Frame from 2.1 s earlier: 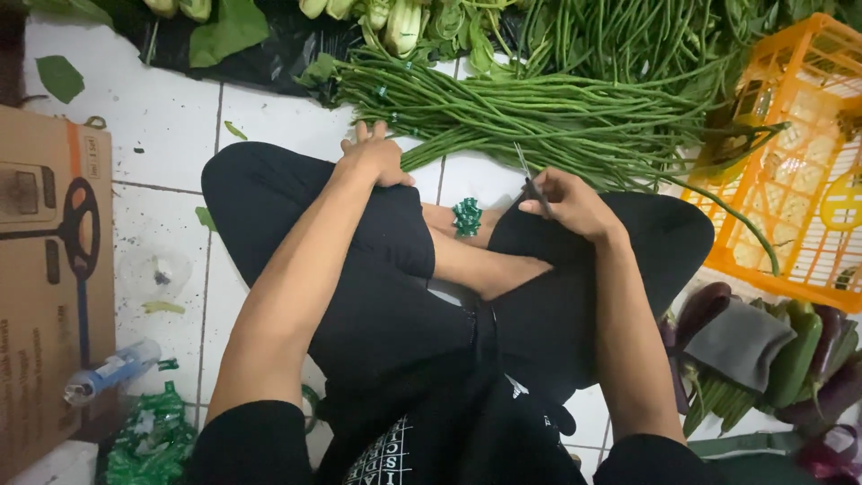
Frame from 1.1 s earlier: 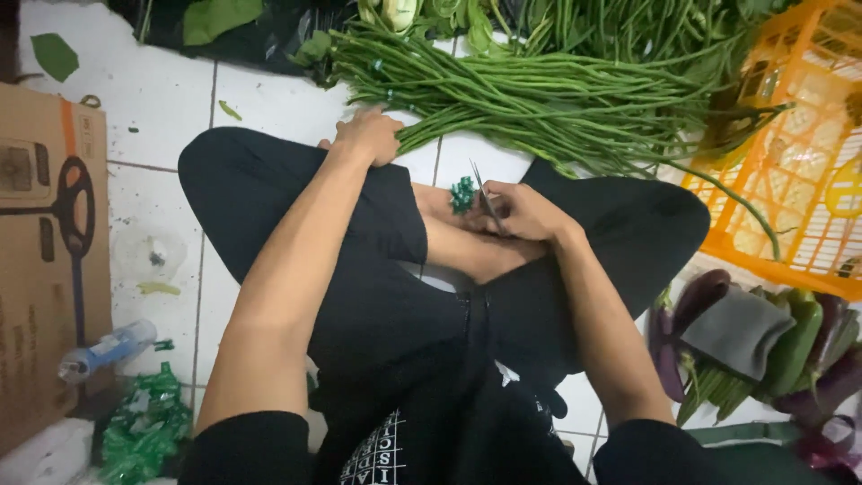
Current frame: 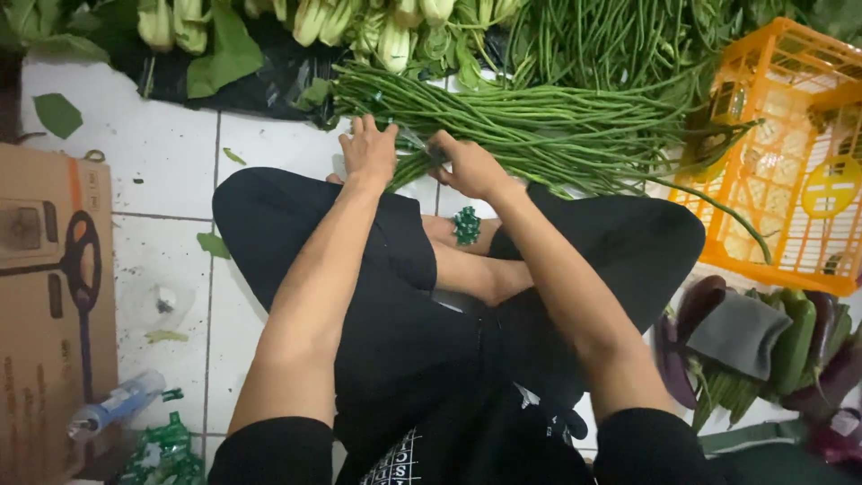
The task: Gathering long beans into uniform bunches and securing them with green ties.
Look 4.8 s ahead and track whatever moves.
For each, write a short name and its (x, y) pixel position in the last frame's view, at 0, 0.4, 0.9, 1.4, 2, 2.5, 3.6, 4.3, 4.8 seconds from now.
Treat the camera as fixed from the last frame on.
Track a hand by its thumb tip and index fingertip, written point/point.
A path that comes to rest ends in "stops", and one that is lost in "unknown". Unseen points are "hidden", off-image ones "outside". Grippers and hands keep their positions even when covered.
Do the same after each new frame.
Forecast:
dark-handled scissors: (430, 150) (431, 155) (445, 161) (461, 163) (462, 165) (463, 167) (466, 152) (443, 136) (467, 114)
green tape tie: hidden hidden (407, 150) (420, 142) (424, 143) (426, 144) (432, 141) (435, 137) (449, 116)
left hand: (385, 145)/(392, 134) (386, 149)/(388, 142) (407, 161)/(399, 151) (406, 144)/(409, 138) (413, 140)/(414, 134) (413, 138)/(416, 133) (415, 137)/(418, 134) (413, 144)/(417, 140) (408, 161)/(413, 148)
right hand: (435, 174)/(438, 150) (439, 177)/(439, 155) (460, 183)/(455, 151) (477, 181)/(476, 158) (473, 185)/(473, 164) (476, 186)/(475, 161) (465, 159)/(464, 133) (452, 147)/(444, 120) (469, 124)/(475, 102)

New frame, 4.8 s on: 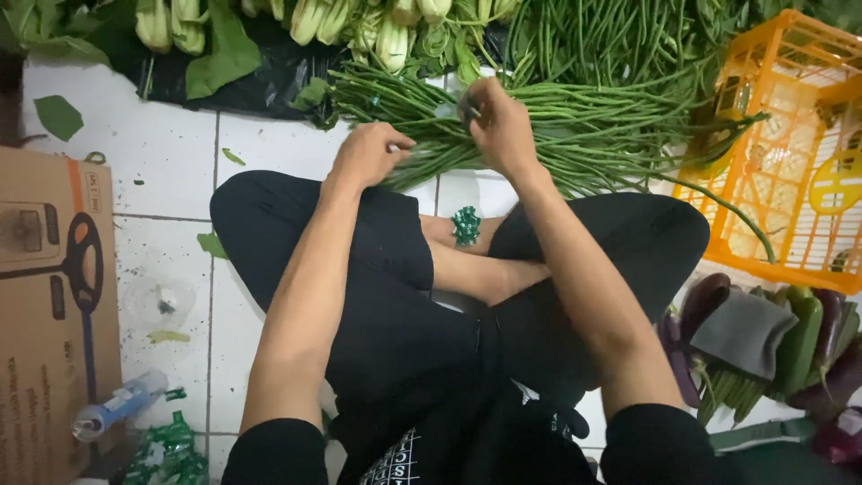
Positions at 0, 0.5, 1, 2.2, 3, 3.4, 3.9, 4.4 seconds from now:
dark-handled scissors: (465, 109) (476, 238) (492, 212) (461, 164) (451, 141) (456, 131) stops
green tape tie: (446, 112) (463, 233) (470, 212) hidden hidden hidden hidden hidden
left hand: (405, 157)/(410, 144) (409, 154)/(410, 136) (383, 141)/(388, 131) (383, 120)/(378, 114) (387, 118)/(388, 106) stops
right hand: (467, 120)/(472, 96) (499, 237)/(489, 222) (496, 226)/(483, 204) (476, 185)/(481, 161) (465, 160)/(463, 135) (471, 147)/(463, 128) (469, 146)/(464, 129) (464, 148)/(456, 132)

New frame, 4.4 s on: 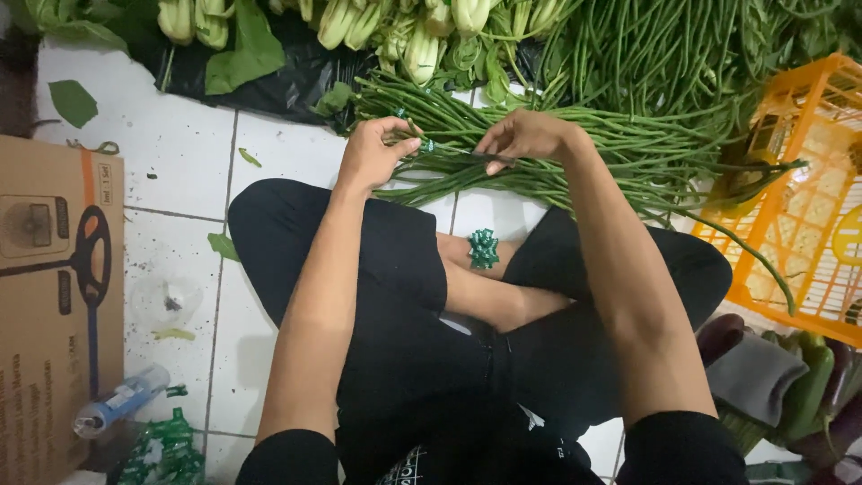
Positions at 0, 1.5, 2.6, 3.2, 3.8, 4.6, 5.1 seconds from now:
dark-handled scissors: (482, 156) (474, 154) (487, 144) (519, 220) (533, 269) (528, 278) (545, 236)
bunch of long beans: (550, 163) (557, 152) (568, 159) (562, 184) (562, 184) hidden hidden
green tape tie: (428, 145) (430, 144) (449, 133) (477, 194) (490, 243) (489, 235) hidden
left hand: (415, 145)/(416, 133) (414, 140)/(418, 128) (401, 148)/(400, 129) (466, 190)/(474, 187) (488, 240)/(485, 244) (466, 248)/(475, 249) (391, 140)/(403, 134)
right hand: (489, 176)/(482, 158) (476, 177)/(476, 157) (500, 167)/(506, 146) (533, 240)/(541, 224) (554, 289)/(560, 274) (557, 294)/(565, 283) (561, 263)/(559, 238)

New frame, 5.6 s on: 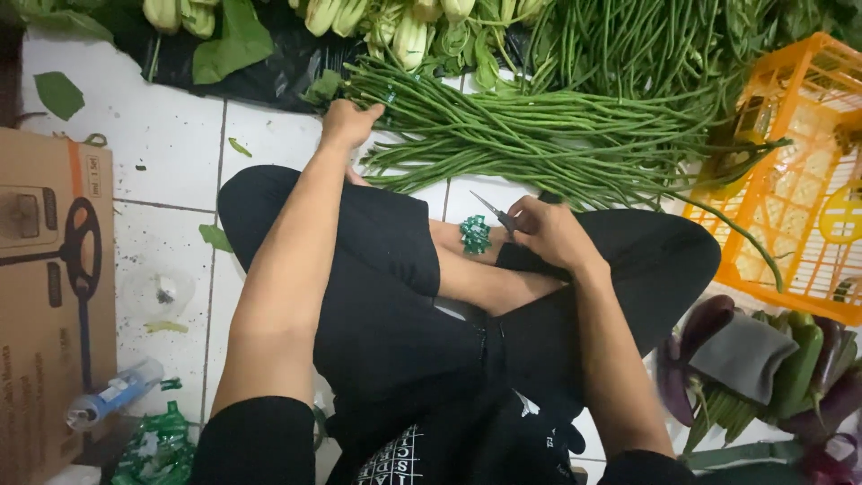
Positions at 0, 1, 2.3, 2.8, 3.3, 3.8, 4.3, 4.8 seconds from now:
dark-handled scissors: (502, 217) (484, 202) (450, 148) (452, 146) (450, 146) (445, 145) (445, 135) (457, 134)
green tape tie: hidden (396, 126) (400, 133) (398, 127) (400, 133) (405, 133) (405, 121) (425, 119)
left hand: (384, 109)/(366, 126) (390, 128)/(385, 115) (389, 132)/(396, 120) (387, 120)/(387, 111) (389, 122)/(388, 116) (389, 121)/(391, 112) (389, 122)/(391, 118) (383, 129)/(383, 117)
right hand: (518, 238)/(513, 216) (497, 218)/(490, 196) (456, 167)/(449, 144) (465, 161)/(453, 146) (462, 163)/(451, 145) (450, 165)/(445, 147) (453, 152)/(448, 135) (471, 156)/(468, 137)

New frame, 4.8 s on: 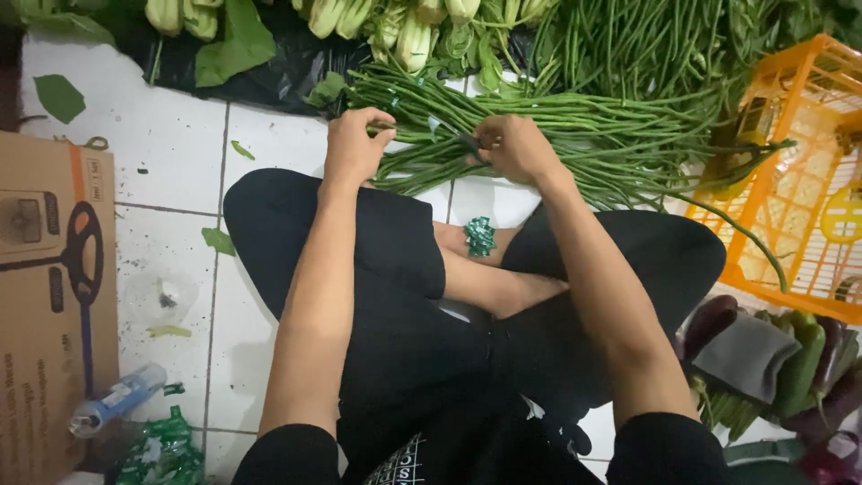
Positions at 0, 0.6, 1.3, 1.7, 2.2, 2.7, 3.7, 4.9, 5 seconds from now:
dark-handled scissors: (466, 139) (533, 207) (525, 259) (530, 263) (564, 228) (568, 219) (448, 136) (445, 146) (444, 146)
bunch of long beans: (550, 143) (557, 172) (557, 172) hidden hidden hidden hidden hidden hidden
bunch of long beans: hidden hidden (563, 141) (563, 141) (563, 141) (563, 141) (534, 126) stops
green tape tie: (434, 124) (489, 199) (493, 255) (486, 251) hidden hidden hidden hidden hidden
left hand: (392, 134)/(393, 122) (433, 165)/(440, 148) (478, 238)/(504, 252) (473, 238)/(497, 246) (461, 350)/(466, 342) (335, 326)/(352, 339) (379, 100)/(385, 111) (379, 103)/(379, 106) (379, 101)/(377, 102)
right hand: (480, 161)/(477, 142) (542, 223)/(545, 205) (552, 270)/(547, 253) (552, 277)/(555, 262) (579, 250)/(573, 226) (576, 242)/(573, 218) (457, 154)/(467, 139) (450, 162)/(462, 146) (449, 163)/(460, 147)

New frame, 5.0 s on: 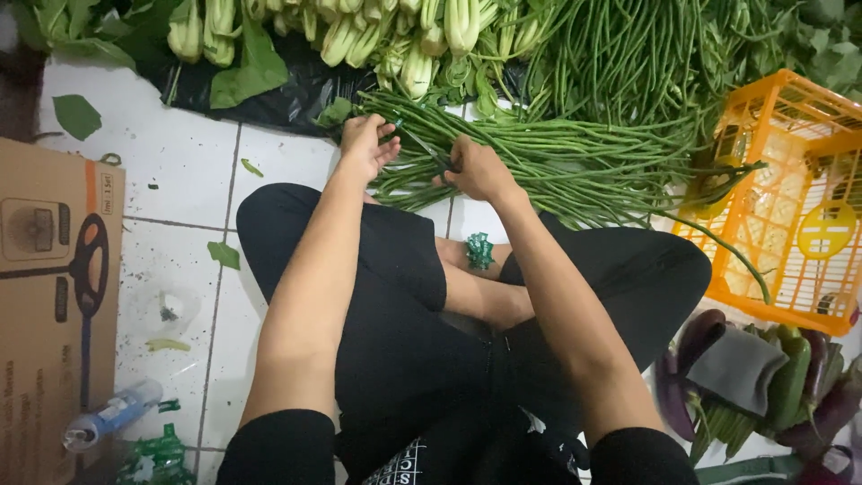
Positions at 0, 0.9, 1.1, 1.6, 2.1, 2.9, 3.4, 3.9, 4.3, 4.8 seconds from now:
dark-handled scissors: (442, 160) (434, 156) (428, 153) (429, 148) (432, 148) (441, 158) (447, 152) (448, 150) (452, 152) (462, 139)
green tape tie: (397, 123) (400, 128) (401, 127) (403, 126) (403, 128) (403, 128) (411, 128) (412, 129) (414, 130) (421, 121)
left hand: (382, 118)/(379, 119) (387, 120)/(381, 129) (389, 121)/(384, 129) (390, 123)/(386, 128) (386, 114)/(380, 129) (390, 115)/(383, 121) (398, 117)/(393, 122) (392, 114)/(391, 121) (393, 114)/(394, 122) (414, 127)/(406, 132)
right hand: (446, 176)/(457, 162) (434, 164)/(452, 156) (427, 159)/(449, 167) (417, 161)/(439, 144) (429, 163)/(442, 145) (446, 173)/(452, 152) (458, 162)/(459, 142) (449, 175)/(459, 144) (455, 168)/(461, 143) (453, 165)/(473, 136)

